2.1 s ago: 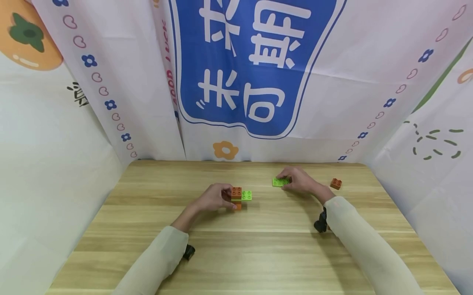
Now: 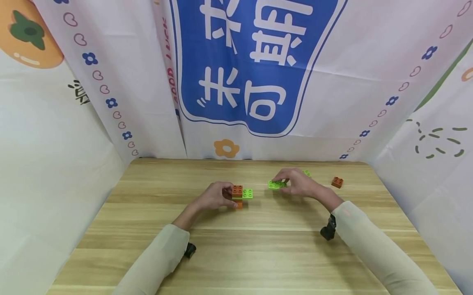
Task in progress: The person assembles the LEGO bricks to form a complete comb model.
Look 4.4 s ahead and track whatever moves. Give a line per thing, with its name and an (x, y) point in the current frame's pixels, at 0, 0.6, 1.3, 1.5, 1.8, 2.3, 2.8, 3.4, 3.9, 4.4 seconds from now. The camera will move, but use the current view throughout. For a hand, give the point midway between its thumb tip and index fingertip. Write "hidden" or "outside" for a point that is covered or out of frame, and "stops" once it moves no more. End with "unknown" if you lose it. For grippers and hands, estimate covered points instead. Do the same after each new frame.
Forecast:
lime green flat LEGO plate: (277, 184) (272, 185) (260, 186) (257, 187) (251, 187) (245, 187) stops
right hand: (269, 186) (264, 187) (252, 188) (249, 189) (244, 189) (237, 190) (234, 190) stops

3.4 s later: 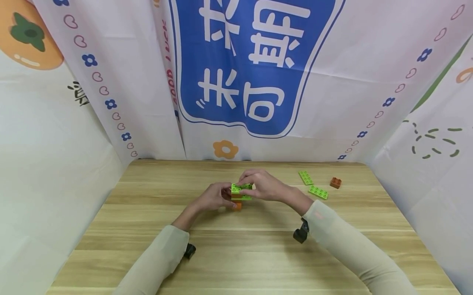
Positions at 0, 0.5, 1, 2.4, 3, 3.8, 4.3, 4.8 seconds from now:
right hand: (231, 190) (231, 190) (231, 190) (243, 185) (265, 186) (292, 196) (308, 204) (320, 210)

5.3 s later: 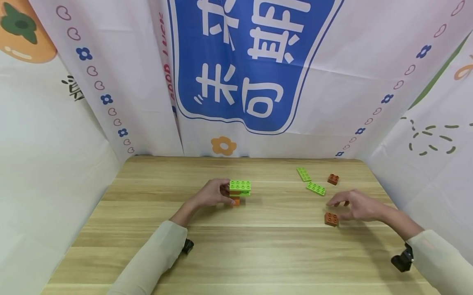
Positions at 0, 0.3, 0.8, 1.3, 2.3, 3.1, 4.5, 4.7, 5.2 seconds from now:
brown square LEGO brick: (331, 219) (331, 219) (328, 218) (324, 215) (309, 201) (289, 190) (252, 180) (247, 180) (240, 180)
right hand: (325, 212) (324, 214) (319, 217) (316, 216) (301, 202) (280, 191) (243, 182) (238, 182) (231, 181)

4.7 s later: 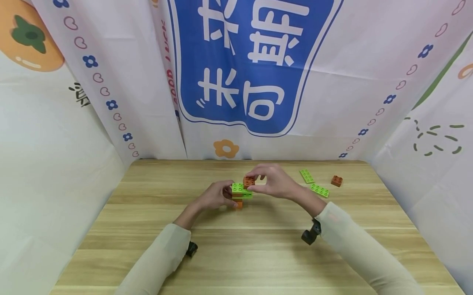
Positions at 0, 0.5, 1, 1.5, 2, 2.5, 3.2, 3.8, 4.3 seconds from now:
brown square LEGO brick: (249, 182) (242, 182) (238, 183) stops
right hand: (240, 184) (233, 183) (229, 185) (229, 184) (229, 185) (229, 185) (229, 184) (235, 184) (245, 184)

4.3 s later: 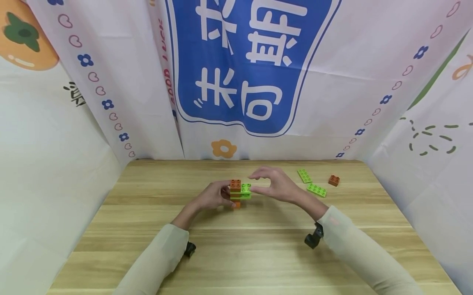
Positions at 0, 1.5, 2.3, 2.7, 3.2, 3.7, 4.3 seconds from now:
right hand: (243, 184) (285, 188) (298, 191) (302, 190) (307, 190) stops

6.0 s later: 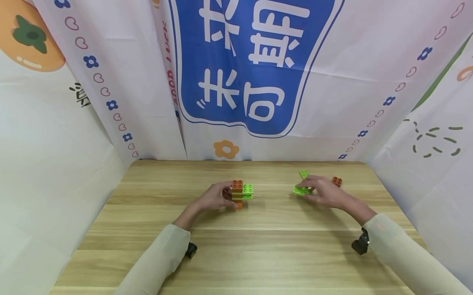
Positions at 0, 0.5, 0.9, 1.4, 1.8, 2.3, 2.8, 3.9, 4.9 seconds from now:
lime green flat LEGO plate: (303, 190) (297, 189) (291, 189) (285, 187) (278, 185) (271, 183) (263, 182) (245, 181) (243, 182)
right hand: (293, 192) (287, 191) (282, 190) (275, 188) (268, 187) (261, 185) (253, 184) (236, 184) (232, 184)

